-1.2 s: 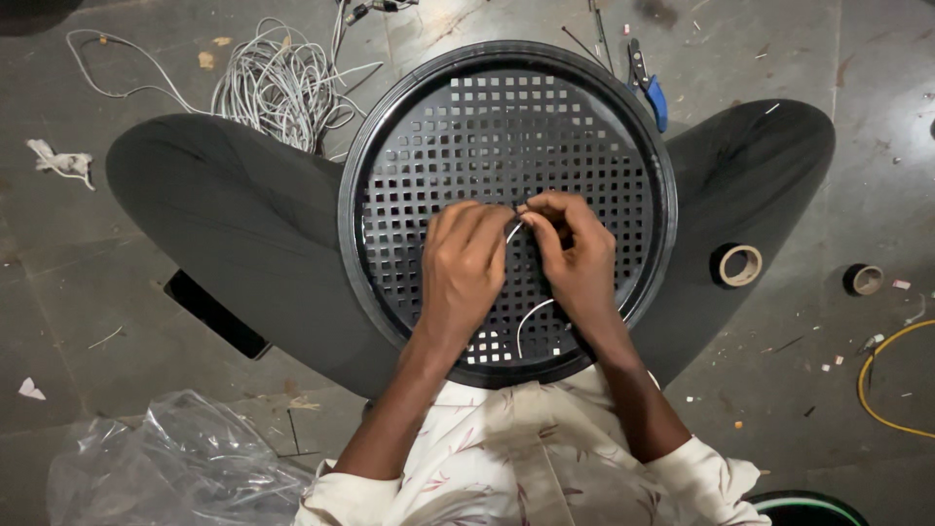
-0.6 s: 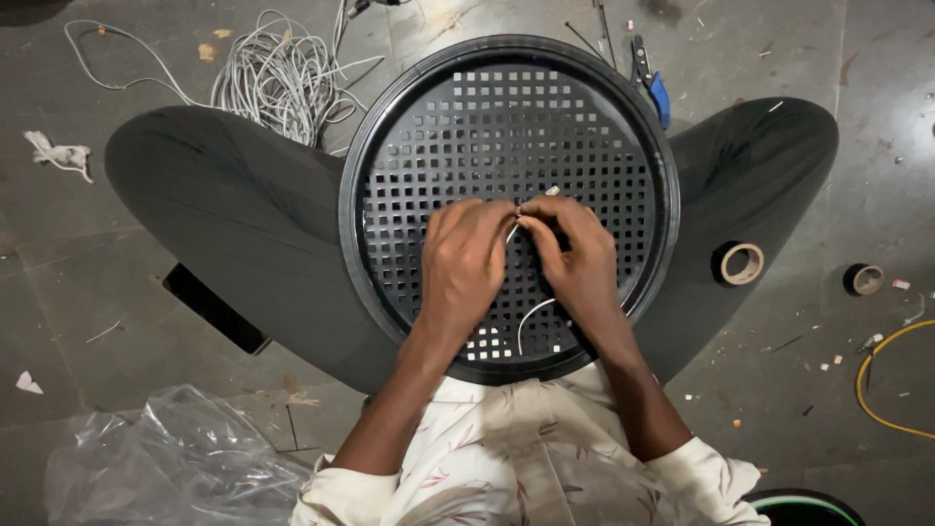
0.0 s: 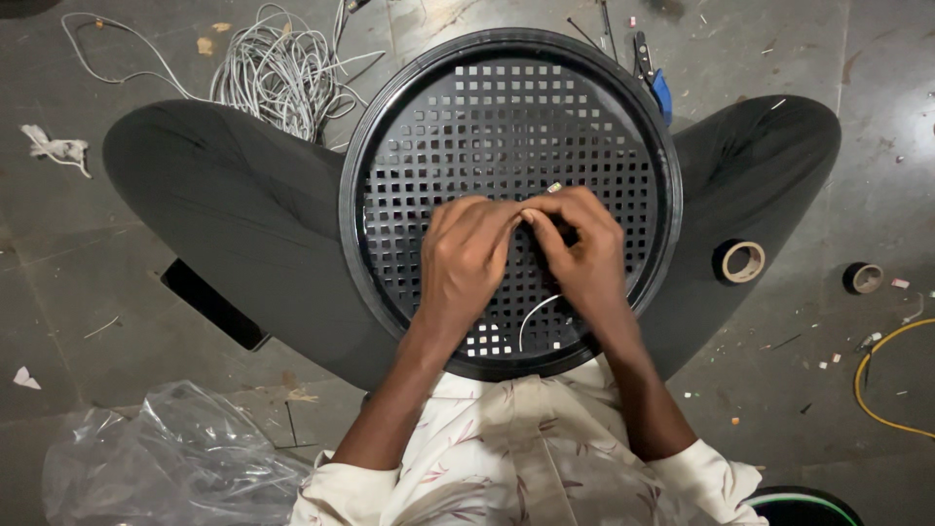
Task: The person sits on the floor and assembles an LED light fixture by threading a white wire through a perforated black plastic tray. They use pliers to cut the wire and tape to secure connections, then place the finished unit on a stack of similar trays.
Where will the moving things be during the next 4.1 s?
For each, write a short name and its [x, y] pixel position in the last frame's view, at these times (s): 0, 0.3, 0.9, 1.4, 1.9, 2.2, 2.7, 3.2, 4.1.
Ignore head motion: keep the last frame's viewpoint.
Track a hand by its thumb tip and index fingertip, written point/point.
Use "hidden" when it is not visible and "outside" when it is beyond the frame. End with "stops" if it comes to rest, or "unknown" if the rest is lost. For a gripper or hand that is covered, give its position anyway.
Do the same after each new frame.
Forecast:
short white wire with small connector: [522, 218] [525, 216] [523, 225] [531, 159] [499, 178] [511, 182] [504, 268] [502, 272] [511, 290]
right hand: [531, 214]/[530, 201] [535, 213]/[535, 207] [583, 213]/[555, 183] [602, 135]/[586, 110] [572, 168]/[534, 147] [575, 147]/[539, 126] [537, 190]/[513, 174] [535, 198]/[516, 176] [534, 217]/[542, 213]

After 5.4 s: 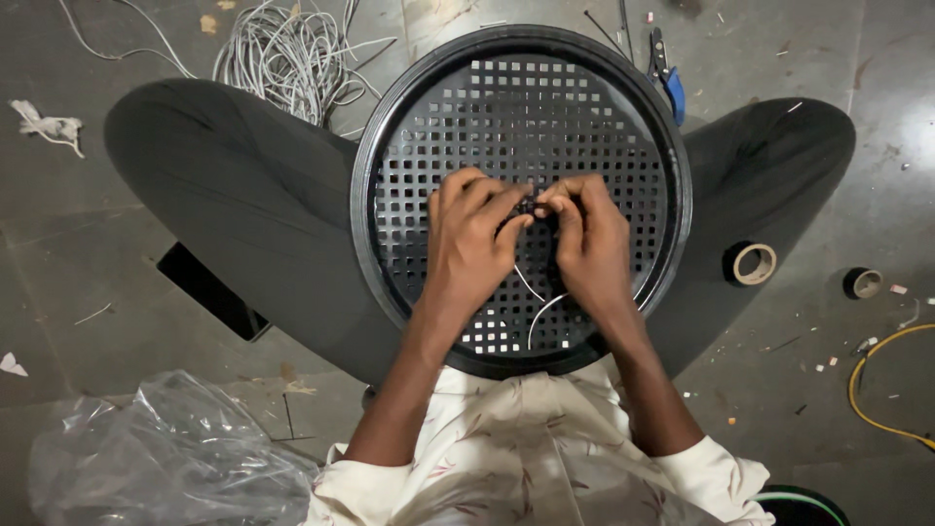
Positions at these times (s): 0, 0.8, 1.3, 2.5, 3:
short white wire with small connector: [516, 267] [515, 272] [522, 279] [512, 247] [511, 255]
left hand: [526, 219]/[526, 187] [519, 216]/[520, 186] [524, 221]/[520, 185] [522, 215]/[513, 208] [505, 284]/[524, 270]
right hand: [564, 197]/[553, 196] [551, 185]/[546, 187] [538, 219]/[543, 202] [542, 196]/[540, 197] [566, 315]/[562, 290]

